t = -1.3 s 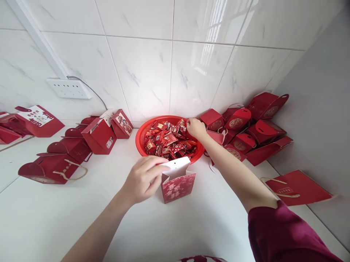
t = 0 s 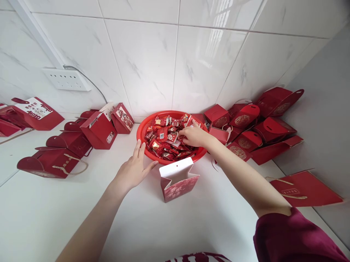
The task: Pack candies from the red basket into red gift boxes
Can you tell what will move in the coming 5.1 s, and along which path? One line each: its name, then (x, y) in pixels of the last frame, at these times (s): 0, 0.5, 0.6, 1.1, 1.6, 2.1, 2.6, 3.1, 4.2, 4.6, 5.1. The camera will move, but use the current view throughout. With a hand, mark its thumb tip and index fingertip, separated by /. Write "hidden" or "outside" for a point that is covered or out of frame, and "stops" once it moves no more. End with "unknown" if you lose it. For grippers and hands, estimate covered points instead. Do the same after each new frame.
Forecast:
red candy packet with white print: (184, 133) (182, 135) (184, 140) (179, 171) hidden hidden hidden hidden hidden hidden hidden
red and white candy packet: hidden hidden hidden hidden hidden hidden hidden hidden (186, 143) (209, 149) (199, 156)
left hand: (157, 159)/(145, 143) (157, 159)/(145, 143) (156, 159)/(149, 145) (176, 183)/(177, 166) (176, 190)/(180, 163) (174, 190)/(178, 163) (174, 192)/(178, 164) (174, 192)/(178, 164) (175, 182)/(178, 162) (174, 173)/(177, 161) (169, 178)/(179, 173)
right hand: (183, 139)/(181, 140) (180, 134)/(183, 139) (181, 136)/(182, 142) (186, 167)/(179, 165) (198, 147)/(192, 149) (171, 149)/(162, 153) (156, 140)/(145, 130) (157, 142)/(147, 135) (185, 148)/(179, 140) (208, 153)/(205, 150) (199, 163)/(194, 157)

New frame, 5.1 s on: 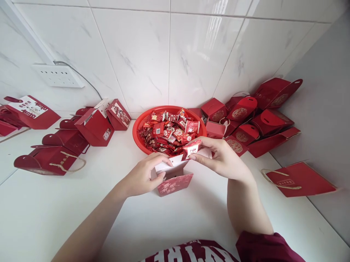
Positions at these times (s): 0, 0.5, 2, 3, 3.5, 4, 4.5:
red and white candy packet: (191, 150) (174, 171) hidden hidden hidden hidden hidden
left hand: (163, 173)/(173, 167) (169, 174)/(176, 173) (166, 148)/(168, 145) (165, 149)/(171, 144) (171, 142)/(174, 142) (182, 140)/(180, 142) (174, 141)/(178, 133)
right hand: (191, 157)/(186, 151) (182, 169)/(174, 170) (209, 148)/(204, 149) (211, 147)/(206, 150) (212, 144)/(208, 147) stops

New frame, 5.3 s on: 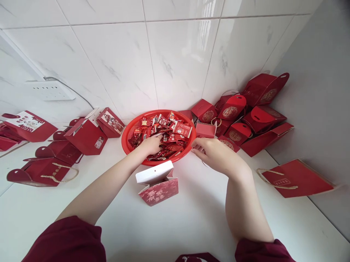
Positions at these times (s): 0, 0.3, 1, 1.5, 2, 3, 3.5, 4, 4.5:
small gold and red candy: hidden hidden (156, 134) (160, 127) (156, 137) hidden hidden hidden hidden
left hand: (161, 149)/(164, 137) (162, 146)/(163, 141) (155, 133)/(157, 134) (159, 131)/(162, 125) (156, 135)/(158, 134) (152, 136)/(157, 132) (157, 137)/(159, 139) (164, 138)/(164, 134) (159, 144)/(163, 139)

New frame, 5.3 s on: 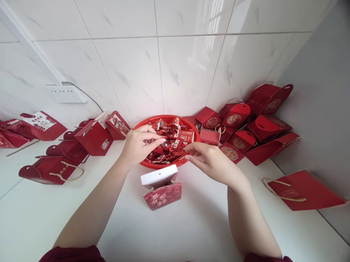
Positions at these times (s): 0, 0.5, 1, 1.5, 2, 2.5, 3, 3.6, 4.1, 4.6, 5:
red floral gift box with white-lined flap: (162, 189) (162, 189) (168, 189) (170, 196) (169, 195) (162, 187) (165, 190) (164, 197) (135, 189) (106, 148) (108, 140)
dark red wrapped candy: (163, 140) (165, 168) (176, 164) (169, 191) hidden hidden hidden hidden hidden hidden hidden
left hand: (164, 139)/(163, 140) (158, 166)/(160, 163) (166, 200)/(171, 184) (167, 207)/(171, 185) (166, 206)/(173, 185) (159, 210)/(164, 165) (159, 185)/(161, 171) (153, 189)/(161, 184) (122, 186)/(125, 181) (97, 145)/(96, 145) (102, 136)/(99, 142)
right hand: (188, 156)/(185, 155) (170, 174)/(171, 171) (178, 170)/(177, 165) (175, 193)/(173, 191) (176, 182)/(174, 187) (174, 198)/(166, 161) (177, 184)/(175, 173) (179, 192)/(172, 189) (176, 202)/(168, 198) (175, 202)/(168, 202) (175, 203)/(167, 204)

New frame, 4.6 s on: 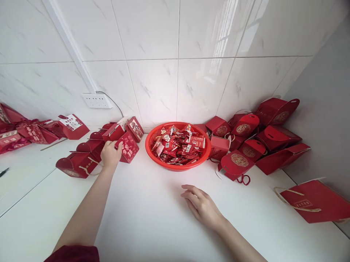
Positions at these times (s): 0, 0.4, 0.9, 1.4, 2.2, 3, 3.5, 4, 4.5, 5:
red floral gift box with white-lined flap: (127, 147) (128, 141) stops
red gift box with rope handles and white label: (313, 202) (313, 202) (313, 202) (313, 202) (284, 225) (258, 233) (231, 214) (199, 194) (184, 129) (191, 194)
left hand: (121, 143)/(119, 143) (125, 136)/(120, 141) (128, 131)/(117, 126) (192, 201)/(204, 191) (188, 196)/(193, 188) (241, 225)/(251, 224) (217, 206)/(223, 209) (195, 166)/(193, 174) (157, 127)/(165, 126) (169, 155)/(170, 159)
right hand: (190, 199)/(183, 198) (189, 200)/(182, 200) (189, 199)/(181, 197) (255, 171)/(250, 161) (278, 195)/(266, 189) (274, 253)/(270, 248) (257, 231)/(245, 236) (226, 182)/(215, 184) (197, 136)/(196, 136) (211, 196)/(199, 198)

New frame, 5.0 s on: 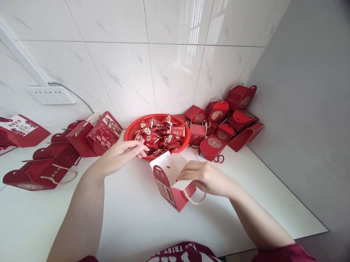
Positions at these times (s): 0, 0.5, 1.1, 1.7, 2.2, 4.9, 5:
red gift box with rope handles and white label: (173, 182) (177, 179) (176, 176) (175, 177) (177, 185) (167, 193) (167, 193)
left hand: (146, 148)/(149, 153) (174, 173)/(173, 178) (164, 174)/(162, 175) (171, 194)/(162, 198) (180, 202)/(161, 201) outside (159, 209)/(159, 211)
right hand: (190, 180)/(179, 184) (184, 172)/(182, 176) (186, 171)/(183, 168) (180, 173)/(180, 173) (176, 184)/(180, 187) (270, 132)/(273, 118) (241, 138)/(241, 132)

